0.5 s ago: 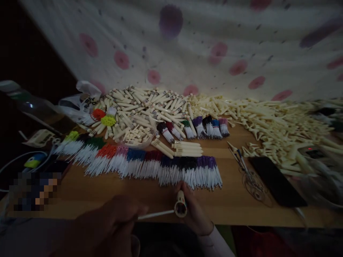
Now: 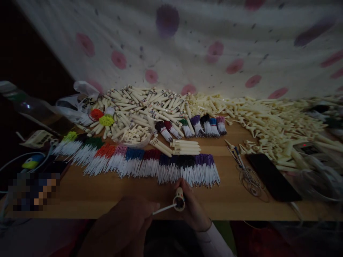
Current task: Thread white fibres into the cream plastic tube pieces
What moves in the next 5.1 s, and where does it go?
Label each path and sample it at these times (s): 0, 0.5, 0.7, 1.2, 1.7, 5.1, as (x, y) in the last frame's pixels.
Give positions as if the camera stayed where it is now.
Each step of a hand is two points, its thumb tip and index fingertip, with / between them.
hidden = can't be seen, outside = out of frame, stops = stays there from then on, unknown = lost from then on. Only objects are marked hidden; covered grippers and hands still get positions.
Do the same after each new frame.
cream plastic pen barrel: (179, 200) (179, 195) (181, 192) (181, 192) (182, 188) (182, 189)
right hand: (183, 180)/(176, 189) (184, 179)/(177, 190) (185, 179)/(177, 189) (187, 178)/(179, 187) (191, 173)/(183, 184) (187, 178)/(180, 188)

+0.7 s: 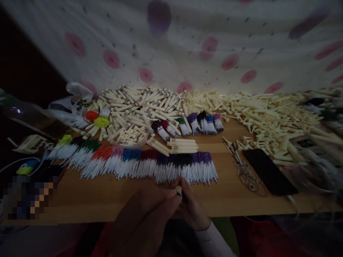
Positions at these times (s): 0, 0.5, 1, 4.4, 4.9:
left hand: (164, 211)/(179, 198) (185, 201)/(174, 173) (170, 189)/(175, 186) (70, 130)/(67, 132) unknown
right hand: (182, 178)/(175, 188) (184, 177)/(177, 186) (188, 171)/(180, 183) (184, 177)/(178, 187) (186, 176)/(177, 186)

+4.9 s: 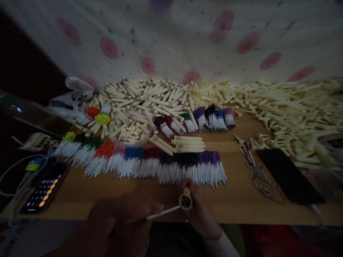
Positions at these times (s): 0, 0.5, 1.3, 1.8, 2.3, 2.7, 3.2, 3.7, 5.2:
cream plastic pen barrel: (185, 199) (184, 199) (185, 197) (171, 188) (184, 205) (185, 206) (185, 206) (184, 204) (181, 204)
metal tweezers: hidden hidden hidden (200, 199) (204, 213) (207, 215) (207, 214) (206, 212) (196, 214)
right hand: (191, 180)/(181, 189) (191, 181)/(181, 190) (191, 180)/(182, 189) (202, 190)/(189, 193) (216, 208)/(198, 200) (221, 210)/(202, 204) (219, 212)/(203, 206) (222, 213)/(200, 200) (210, 222)/(193, 213)

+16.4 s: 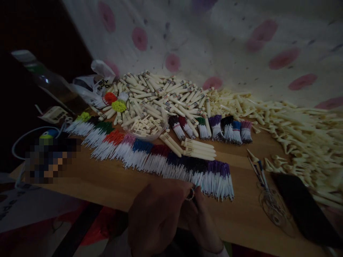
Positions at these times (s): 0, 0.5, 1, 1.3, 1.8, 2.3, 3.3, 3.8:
cream plastic pen barrel: (191, 193) (192, 191) (193, 190) (191, 193) (189, 191) (183, 187) (191, 199) (191, 207)
metal tweezers: (196, 205) (196, 204) (195, 203) (196, 203) (195, 199) (194, 196) (208, 207) (214, 217)
right hand: (197, 187)/(184, 191) (196, 187)/(184, 193) (197, 185)/(185, 191) (197, 185)/(185, 190) (197, 186)/(185, 192) (199, 189)/(184, 190) (213, 207)/(206, 207) (222, 216)/(211, 212)

